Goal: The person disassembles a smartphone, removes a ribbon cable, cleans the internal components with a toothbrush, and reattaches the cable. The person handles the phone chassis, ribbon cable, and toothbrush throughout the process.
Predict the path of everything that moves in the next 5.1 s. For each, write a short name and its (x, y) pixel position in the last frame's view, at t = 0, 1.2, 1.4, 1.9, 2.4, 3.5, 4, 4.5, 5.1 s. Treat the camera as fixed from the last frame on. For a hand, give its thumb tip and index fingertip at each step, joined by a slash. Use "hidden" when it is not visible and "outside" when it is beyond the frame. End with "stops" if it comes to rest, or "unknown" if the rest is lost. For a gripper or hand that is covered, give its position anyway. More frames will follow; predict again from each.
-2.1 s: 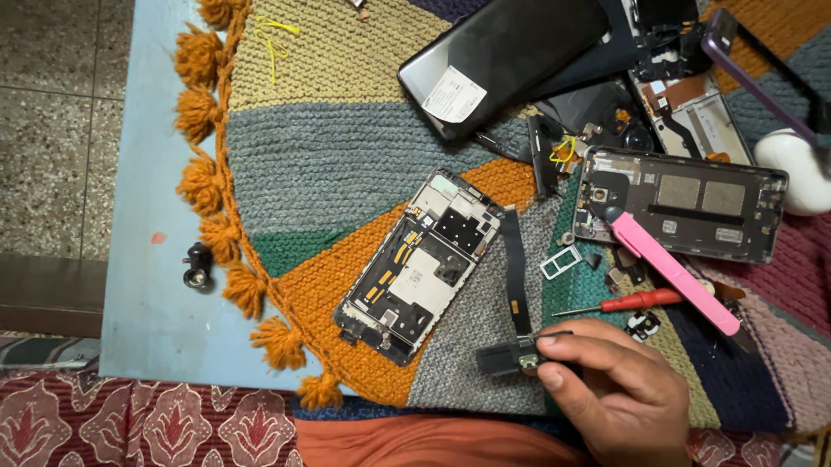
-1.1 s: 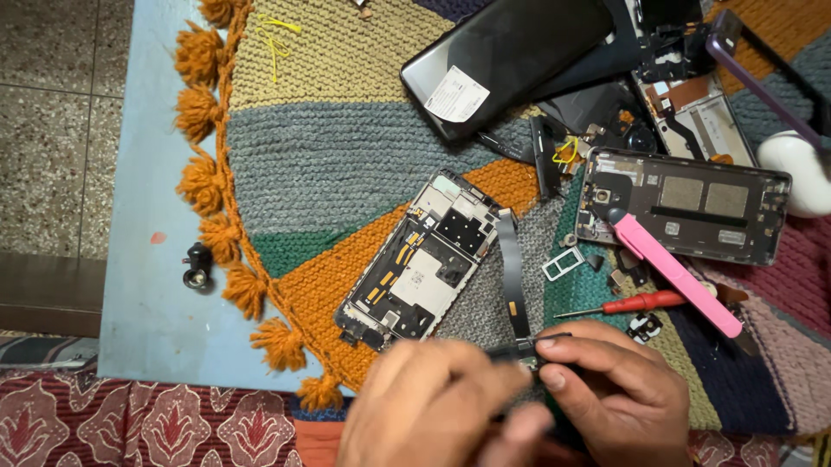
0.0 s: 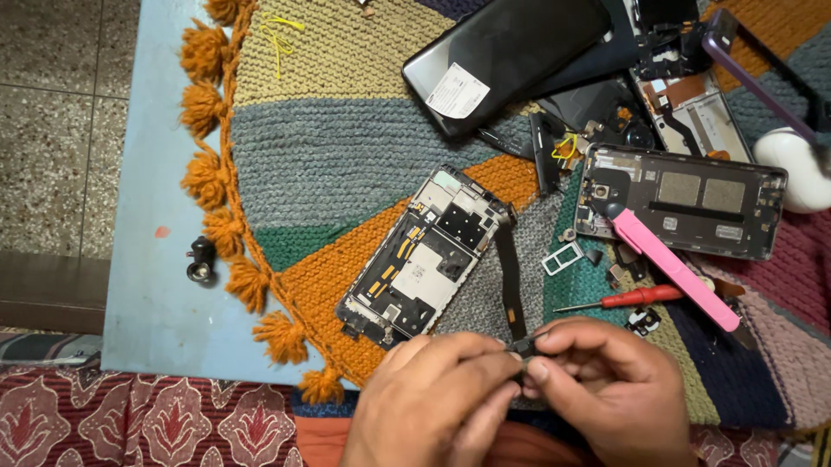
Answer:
black ribbon cable with charging board: (517, 327) (521, 360) (517, 358) (630, 283) (608, 306) (489, 383) (486, 399) (485, 357) (462, 327)
open smartphone chassis with silver plates: (423, 261) (423, 261) (423, 261) (423, 261) (439, 268) (451, 274) stops
left hand: (505, 396)/(505, 366) (519, 421)/(533, 404) (516, 425)/(526, 408) (406, 368)/(366, 324) (418, 387)/(374, 328) (484, 456)/(457, 387) (474, 444)/(462, 398) (451, 410)/(445, 372) (436, 405)/(438, 374)
right hand: (544, 372)/(546, 343) (545, 395)/(564, 387) (538, 394)/(558, 391) (646, 320)/(667, 305) (644, 329)/(639, 275) (534, 416)/(541, 346) (527, 430)/(543, 359) (513, 400)/(522, 369) (492, 385)/(490, 347)

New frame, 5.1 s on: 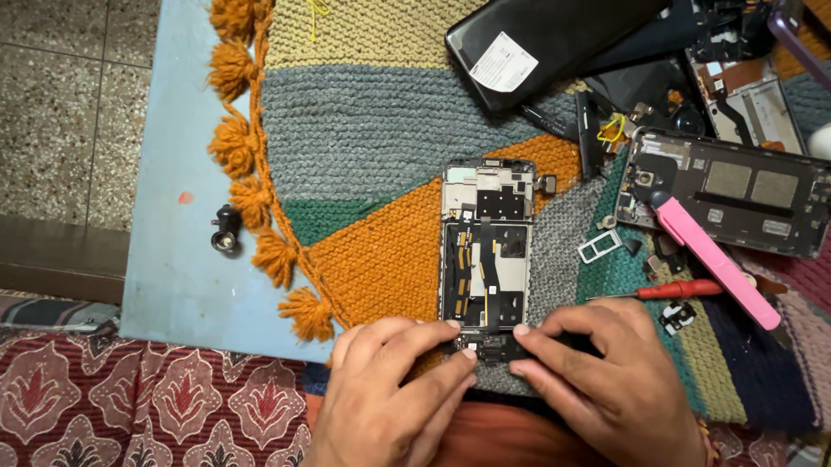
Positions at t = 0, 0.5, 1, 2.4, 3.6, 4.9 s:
black ribbon cable with charging board: (492, 311) (503, 302) (491, 305) (549, 419) (558, 428) (534, 407)
left hand: (463, 389)/(468, 357) (453, 381)/(453, 357) (452, 376)/(447, 357) (546, 442)/(511, 369) (561, 449)/(532, 421) (532, 446)/(542, 431)
right hand: (519, 372)/(522, 333) (529, 362)/(533, 325) (518, 373)/(524, 336) (574, 433)/(593, 384) (567, 433)/(580, 401) (586, 443)/(595, 421)

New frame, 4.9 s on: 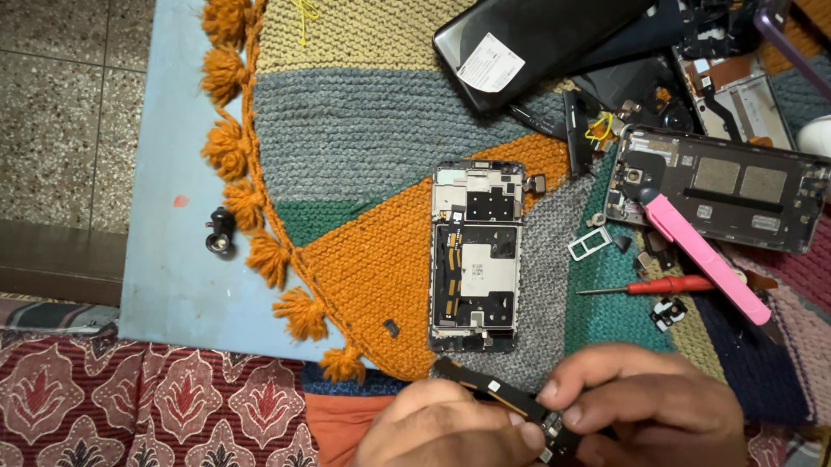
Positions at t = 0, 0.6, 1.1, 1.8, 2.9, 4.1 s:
black ribbon cable with charging board: (523, 403) (543, 404) (535, 402) (544, 407) (485, 306) (508, 300)
left hand: (520, 441)/(528, 426) (522, 425)/(503, 386) (508, 417)/(506, 383) (515, 428)/(510, 395) (456, 374)/(459, 347) (447, 369)/(452, 342)
right hand: (576, 438)/(584, 417) (570, 414)/(562, 369) (527, 435)/(551, 377) (542, 436)/(557, 376) (514, 370)/(520, 349) (528, 365)/(539, 346)

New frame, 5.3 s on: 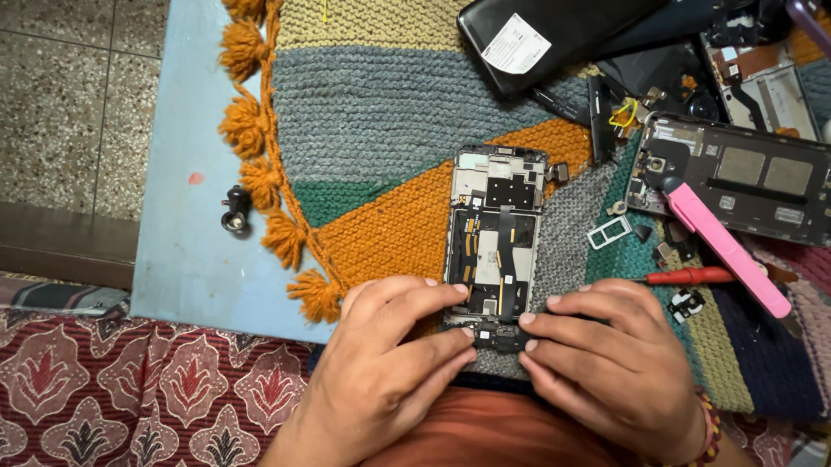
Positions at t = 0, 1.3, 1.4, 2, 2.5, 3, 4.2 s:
black ribbon cable with charging board: (506, 300) (524, 317) (521, 320) (503, 393) (483, 375) (487, 300) (480, 306)
left hand: (468, 361)/(465, 335) (468, 359)/(463, 323) (468, 362)/(463, 322) (453, 373)/(463, 357) (460, 363)/(458, 341) (457, 338)/(454, 309) (455, 370)/(457, 351)
right hand: (529, 358)/(534, 345) (544, 370)/(554, 361) (542, 378)/(550, 367) (547, 399)/(539, 390) (523, 376)/(527, 357) (510, 360)/(515, 325) (509, 362)/(508, 334)

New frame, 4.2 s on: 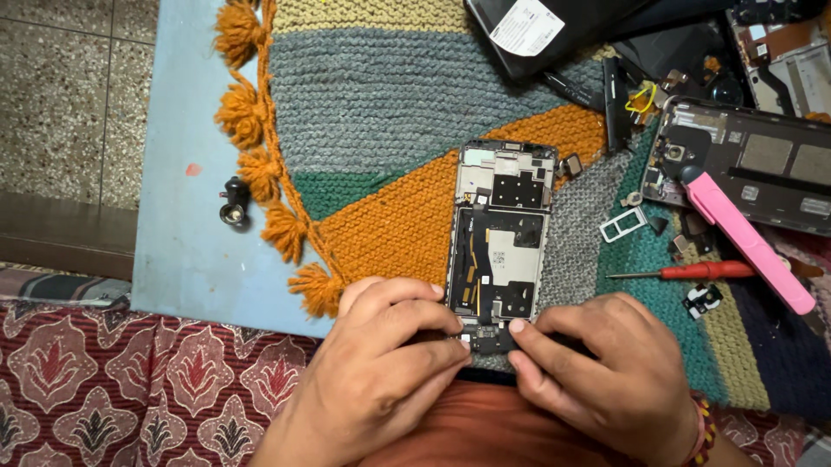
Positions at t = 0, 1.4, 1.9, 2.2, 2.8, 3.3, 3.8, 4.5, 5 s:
black ribbon cable with charging board: (486, 301) (492, 288) stops
left hand: (459, 367)/(462, 348) (461, 350)/(458, 292) (465, 346)/(461, 285) (466, 346)/(463, 287) (463, 346)/(464, 301) (464, 345)/(462, 290) (465, 345)/(461, 297) (465, 344)/(463, 313) (465, 345)/(461, 324)
right hand: (515, 358)/(515, 330) (514, 348)/(523, 313) (506, 347)/(524, 308) (502, 346)/(525, 307) (502, 343)/(520, 309) (503, 345)/(523, 307) (500, 342)/(522, 305) (502, 342)/(522, 309) (504, 341)/(516, 326)

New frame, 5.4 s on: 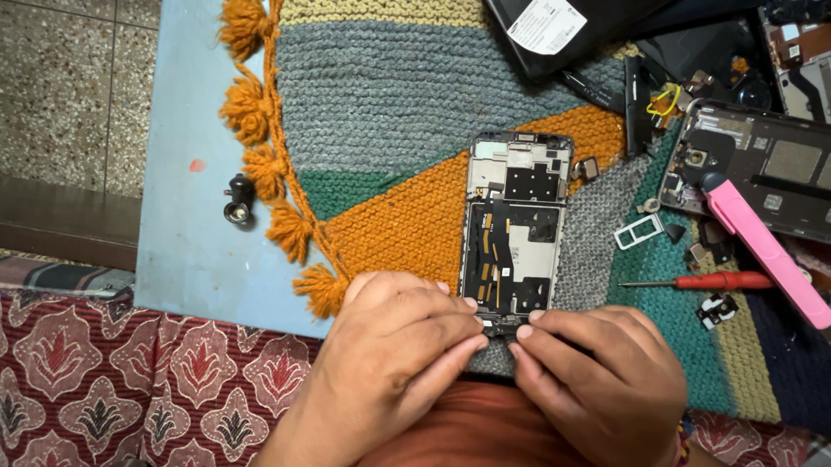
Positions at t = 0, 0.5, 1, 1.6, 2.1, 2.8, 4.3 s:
right hand: (516, 347)/(525, 331) (519, 343)/(529, 328) (515, 344)/(525, 323) (510, 351)/(516, 326) (511, 344)/(526, 324) (514, 339)/(527, 314) (516, 338)/(528, 325)

